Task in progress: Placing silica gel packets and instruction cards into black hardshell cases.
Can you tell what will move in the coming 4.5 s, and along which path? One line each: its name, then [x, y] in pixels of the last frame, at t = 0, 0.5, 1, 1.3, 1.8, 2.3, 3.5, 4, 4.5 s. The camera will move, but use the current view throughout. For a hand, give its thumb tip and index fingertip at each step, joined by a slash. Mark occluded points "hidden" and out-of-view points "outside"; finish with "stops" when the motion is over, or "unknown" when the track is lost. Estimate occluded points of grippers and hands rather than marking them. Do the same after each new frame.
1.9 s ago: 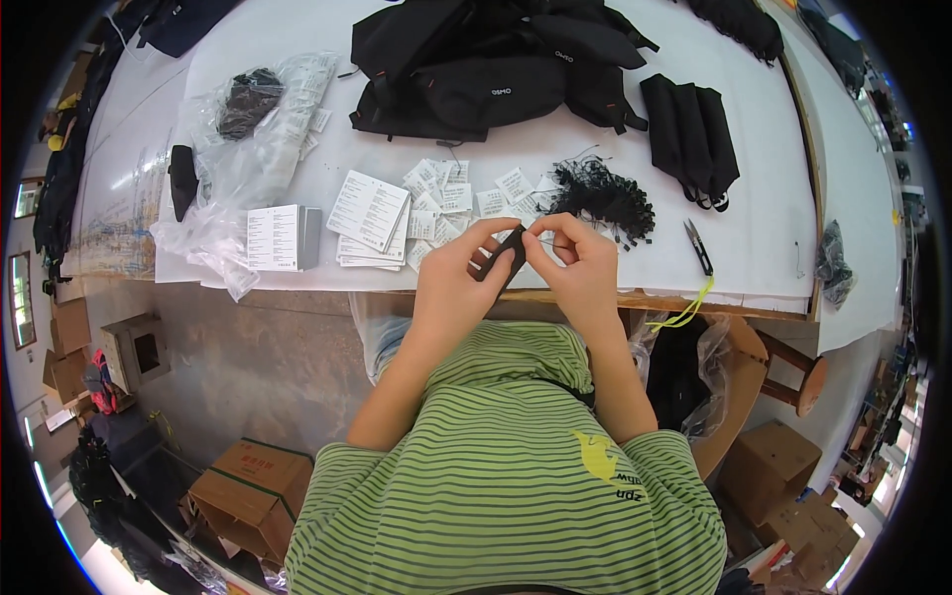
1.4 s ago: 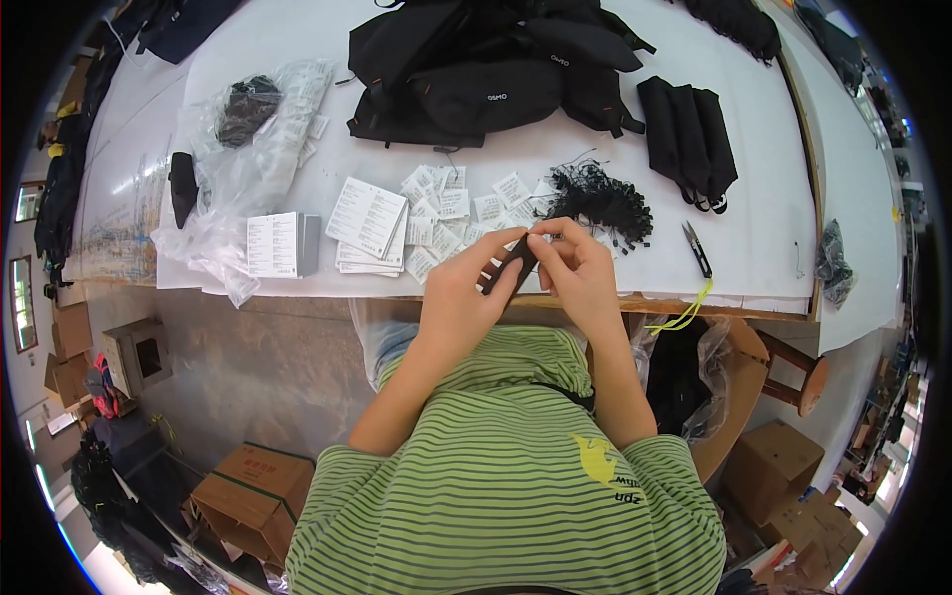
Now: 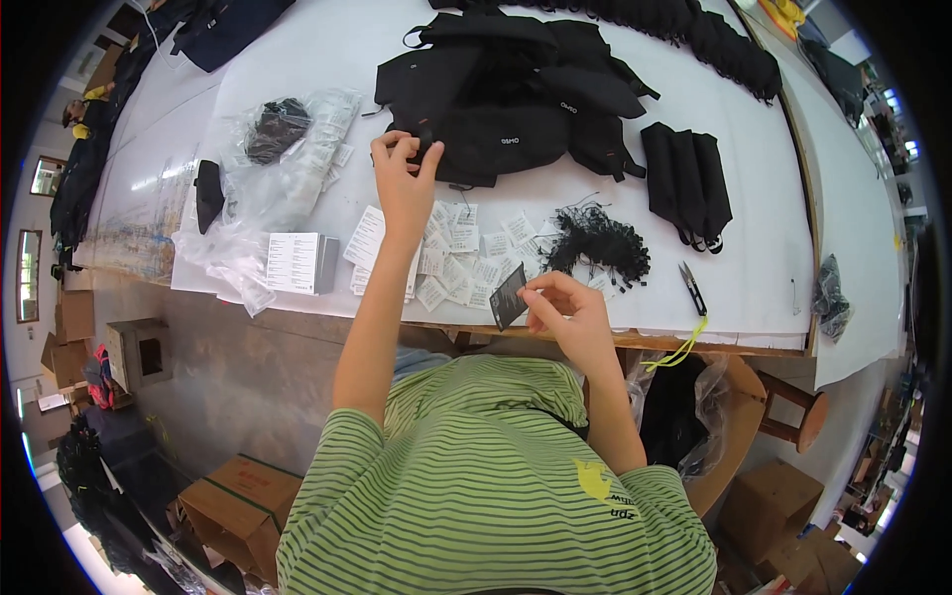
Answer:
black zippered pouch: [431, 153] [480, 196] [483, 215] [472, 212] [477, 235] [481, 236] [534, 252] [498, 253] [502, 246]
black hang tag: [509, 297] [495, 299] [493, 314] [475, 312] [515, 320] [516, 321] [600, 259] [597, 274] [569, 249]
thin black tag string: [528, 283] [500, 275] [497, 291] [491, 282] [515, 286] [515, 287] [598, 288] [583, 293] [590, 264]
left hand: [440, 145]/[423, 146] [484, 282]/[489, 268] [480, 295]/[480, 285] [456, 272]/[455, 268] [494, 301]/[492, 295] [502, 310]/[499, 302] [522, 244]/[560, 236] [472, 258]/[481, 245] [467, 257]/[476, 241]
right hand: [527, 296]/[525, 296] [505, 285]/[507, 276] [501, 299]/[500, 292] [504, 295]/[506, 287] [531, 286]/[533, 279] [527, 283]/[523, 292] [624, 278]/[615, 283] [629, 264]/[617, 271] [602, 273]/[604, 258]

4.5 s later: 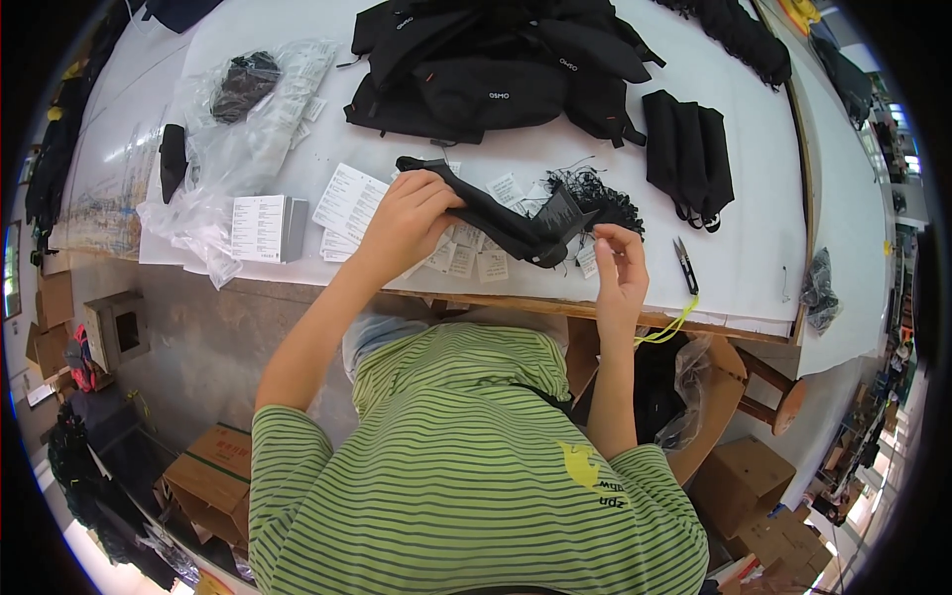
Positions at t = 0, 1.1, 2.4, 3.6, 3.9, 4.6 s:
black zippered pouch: [488, 211] [484, 176] [511, 280] [511, 245] [507, 253] [514, 258]
black hang tag: [561, 217] [577, 199] [631, 224] [525, 255] hidden hidden
left hand: [448, 221]/[459, 204] [447, 188]/[450, 172] [487, 290]/[484, 279] [515, 292]/[523, 270] [506, 284]/[529, 256] [427, 241]/[423, 213]
right hand: [596, 246]/[598, 230] [581, 224]/[596, 210] [645, 220]/[623, 233] [546, 266]/[550, 256] [545, 268]/[547, 255] [564, 283]/[568, 271]

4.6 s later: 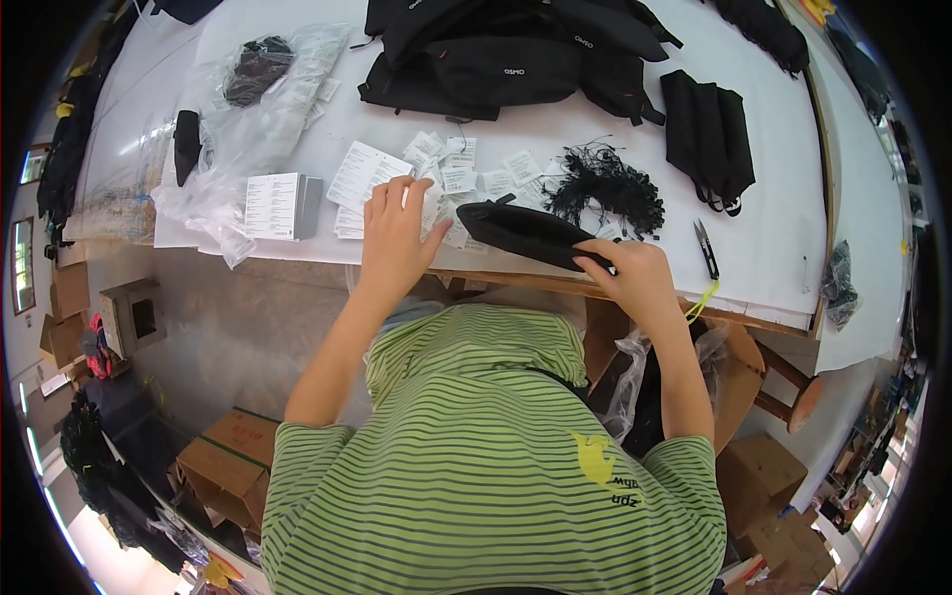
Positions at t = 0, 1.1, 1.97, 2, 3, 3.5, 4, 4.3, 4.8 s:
black zippered pouch: [531, 235] [547, 237] [515, 235] [520, 241] [463, 177] [488, 172] [498, 203] [514, 212] [629, 165]
left hand: [442, 217]/[437, 189] [526, 249]/[530, 221] [527, 246]/[528, 220] [532, 254]/[531, 226] [459, 170]/[476, 170] [458, 174]/[484, 157] [444, 199]/[432, 169] [461, 201]/[455, 190] [427, 195]/[441, 203]
right hand: [581, 261]/[586, 250] [581, 259]/[587, 234] [566, 198]/[556, 170] [569, 192]/[561, 161] [508, 262]/[515, 259] [518, 257]/[537, 205] [560, 236]/[570, 199] [579, 228]/[586, 199] [702, 204]/[705, 182]

